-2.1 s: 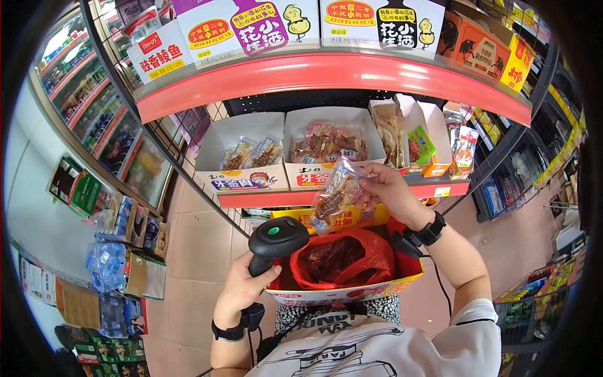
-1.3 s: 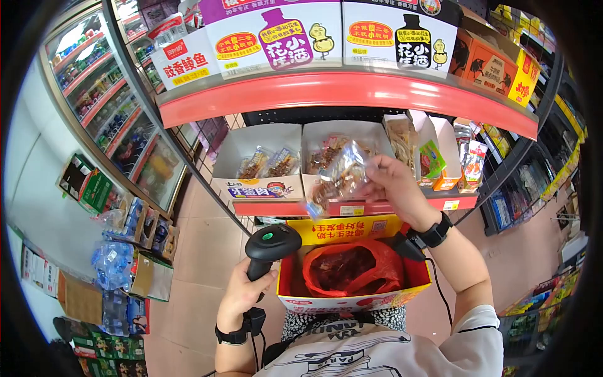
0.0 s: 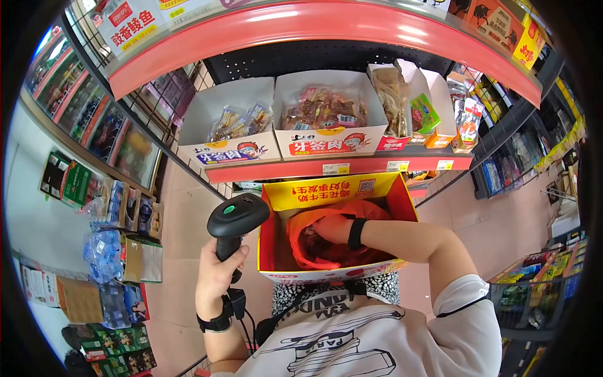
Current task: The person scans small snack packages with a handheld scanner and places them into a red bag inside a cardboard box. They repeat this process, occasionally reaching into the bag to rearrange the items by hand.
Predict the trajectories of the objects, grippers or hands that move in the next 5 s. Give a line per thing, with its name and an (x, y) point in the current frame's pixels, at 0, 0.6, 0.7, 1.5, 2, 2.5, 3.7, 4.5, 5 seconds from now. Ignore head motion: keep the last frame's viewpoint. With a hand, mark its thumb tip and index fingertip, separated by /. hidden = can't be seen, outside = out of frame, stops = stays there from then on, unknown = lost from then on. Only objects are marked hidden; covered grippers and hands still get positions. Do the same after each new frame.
black handheld barcode scanner: (236, 219) (237, 216) (238, 215) (244, 211) (243, 184) (241, 184) (197, 213) (218, 208) (224, 203)
clear meat snack packet: hidden (330, 206) (341, 189) (332, 153) (303, 163) (300, 164) (233, 124) stops
left hand: (247, 250)/(242, 239) (246, 249)/(243, 236) (247, 248)/(244, 236) (255, 244)/(250, 233) (259, 222)/(255, 211) (259, 223)/(252, 213) (217, 240)/(213, 228) (235, 237)/(232, 224) (241, 235)/(238, 222)
right hand: (321, 231)/(319, 227) (350, 205)/(351, 200) (356, 190)/(360, 187) (349, 162)/(354, 163) (315, 181)/(324, 177) (312, 182)/(320, 177) (260, 131)/(255, 127) (318, 237)/(318, 234) (353, 191)/(362, 189)

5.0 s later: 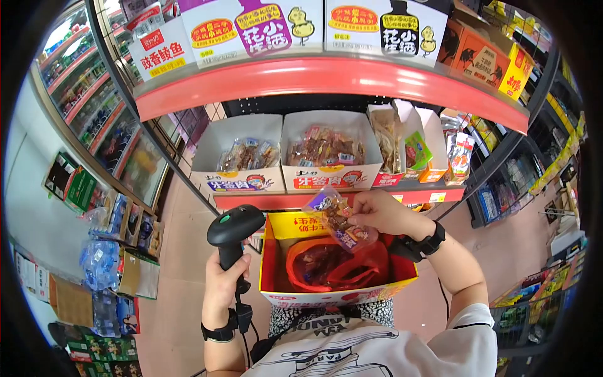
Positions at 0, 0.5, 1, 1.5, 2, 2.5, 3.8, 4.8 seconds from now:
black handheld barcode scanner: (234, 227) (238, 228) (262, 216) (276, 214) (277, 217) (278, 220) (212, 234) (231, 232)
clear meat snack packet: (342, 220) (344, 191) (354, 195) (333, 205) (329, 205) (329, 208) (276, 157) (263, 153)
left hand: (248, 257)/(245, 245) (252, 256)/(249, 245) (273, 252)/(268, 240) (286, 250)/(281, 240) (287, 254)/(283, 242) (287, 257)/(282, 245) (229, 261)/(225, 251) (245, 259)/(241, 248)
right hand: (349, 222)/(358, 221) (350, 183)/(348, 186) (347, 180)/(338, 201) (321, 188)/(316, 208) (330, 181)/(310, 211) (317, 194)/(311, 206) (292, 151)/(291, 160) (306, 266)/(303, 263)

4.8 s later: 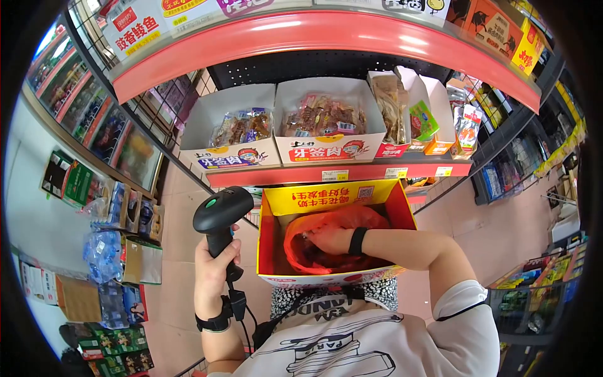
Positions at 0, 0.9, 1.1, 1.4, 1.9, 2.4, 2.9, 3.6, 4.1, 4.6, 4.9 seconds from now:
black handheld barcode scanner: (221, 213) (230, 211) (231, 208) (239, 208) (257, 212) (254, 213) (232, 217) (215, 223) (226, 219) stops
clear meat snack packet: hidden (331, 195) (340, 168) (331, 157) (322, 149) (321, 149) (303, 131) (224, 133) (229, 131) stops
left hand: (238, 242)/(234, 230) (245, 242)/(242, 228) (247, 240)/(244, 228) (256, 240)/(252, 228) (268, 245)/(264, 235) (267, 248)/(262, 237) (247, 248)/(244, 236) (232, 252)/(228, 241) (241, 247)/(238, 235) stops
right hand: (307, 244)/(303, 240) (340, 192)/(335, 188) (354, 155)/(347, 152) (351, 143)/(344, 143) (341, 142)/(334, 138) (340, 143)/(334, 139) (324, 121)/(318, 120) (227, 123)/(228, 118) (315, 249)/(315, 249) (316, 241)/(314, 239) (326, 227)/(330, 222)

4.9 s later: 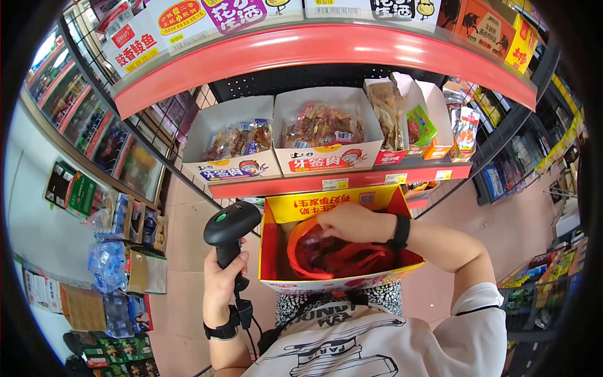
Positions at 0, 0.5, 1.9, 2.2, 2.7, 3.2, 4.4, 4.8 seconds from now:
black handheld barcode scanner: (231, 225) (233, 226) (245, 224) (258, 225) (276, 221) (282, 224) (214, 240) (216, 239)
clear meat snack packet: (318, 242) (333, 236) (350, 180) (347, 182) (343, 202) (339, 203) (256, 136) (256, 136)
left hand: (246, 254)/(242, 243) (249, 254)/(246, 244) (258, 255)/(254, 243) (269, 260)/(264, 246) (284, 258)/(279, 242) (288, 260)/(284, 247) (230, 268)/(226, 257) (232, 266)/(229, 255)
right hand: (327, 235)/(332, 230) (338, 209)/(344, 205) (361, 139)/(363, 140) (357, 138)/(366, 140) (335, 172)/(352, 166) (326, 185)/(344, 173) (245, 116)/(248, 111) (256, 165)/(265, 164)

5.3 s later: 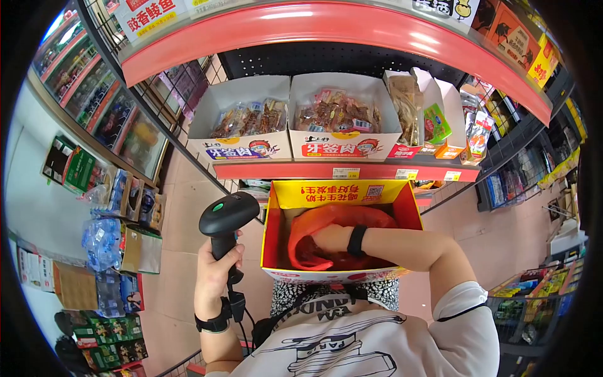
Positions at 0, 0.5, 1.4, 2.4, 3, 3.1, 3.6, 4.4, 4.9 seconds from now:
black handheld barcode scanner: (227, 218) (231, 215) (276, 206) (275, 208) (233, 219) (229, 220) (220, 219) (232, 216) (242, 208)
clear meat snack packet: hidden (321, 237) (345, 140) (342, 143) (243, 110) (234, 112) (244, 117) stops
clear meat snack packet: hidden hidden hidden hidden hidden hidden hidden (319, 248) (336, 165)
left hand: (241, 248)/(238, 234) (245, 246)/(241, 233) (284, 242)/(282, 228) (283, 244)/(278, 235) (248, 251)/(245, 237) (244, 252)/(241, 238) (236, 249)/(232, 236) (246, 247)/(242, 234) (254, 243)/(252, 227)
right hand: (310, 240)/(303, 238) (333, 232)/(332, 227) (358, 137)/(356, 144) (355, 140)/(353, 146) (256, 96)/(256, 94) (244, 99)/(244, 95) (312, 204)/(305, 212) (323, 249)/(323, 249) (360, 147)/(351, 141)

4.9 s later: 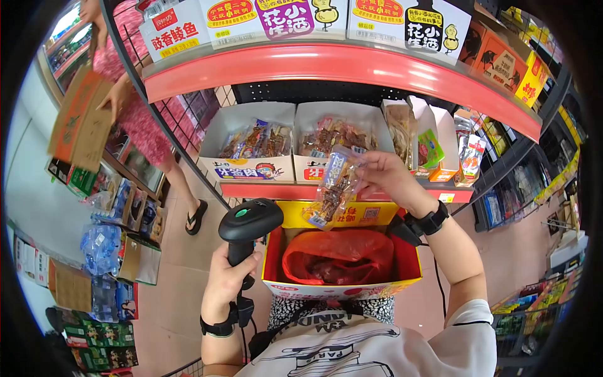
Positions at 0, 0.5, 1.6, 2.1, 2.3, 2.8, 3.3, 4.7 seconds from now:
black handheld barcode scanner: (249, 223) (266, 225) (261, 236) (229, 240) (221, 241) (220, 240) (230, 238) (256, 228)
clear meat snack packet: (335, 188) (334, 173) (333, 181) (291, 119) (247, 111) (252, 140) stops
left hand: (258, 256)/(256, 241) (272, 256)/(268, 246) (265, 269)/(260, 262) (240, 270)/(237, 258) (235, 271)/(231, 259) (233, 267)/(229, 256) (243, 266)/(238, 254) (263, 261)/(259, 253)
right hand: (357, 172)/(349, 166) (358, 159)/(352, 157) (352, 166)/(347, 163) (315, 112)/(314, 109) (257, 114)/(259, 111) (314, 255)/(316, 254) (314, 269)/(309, 265) (359, 173)/(357, 175)

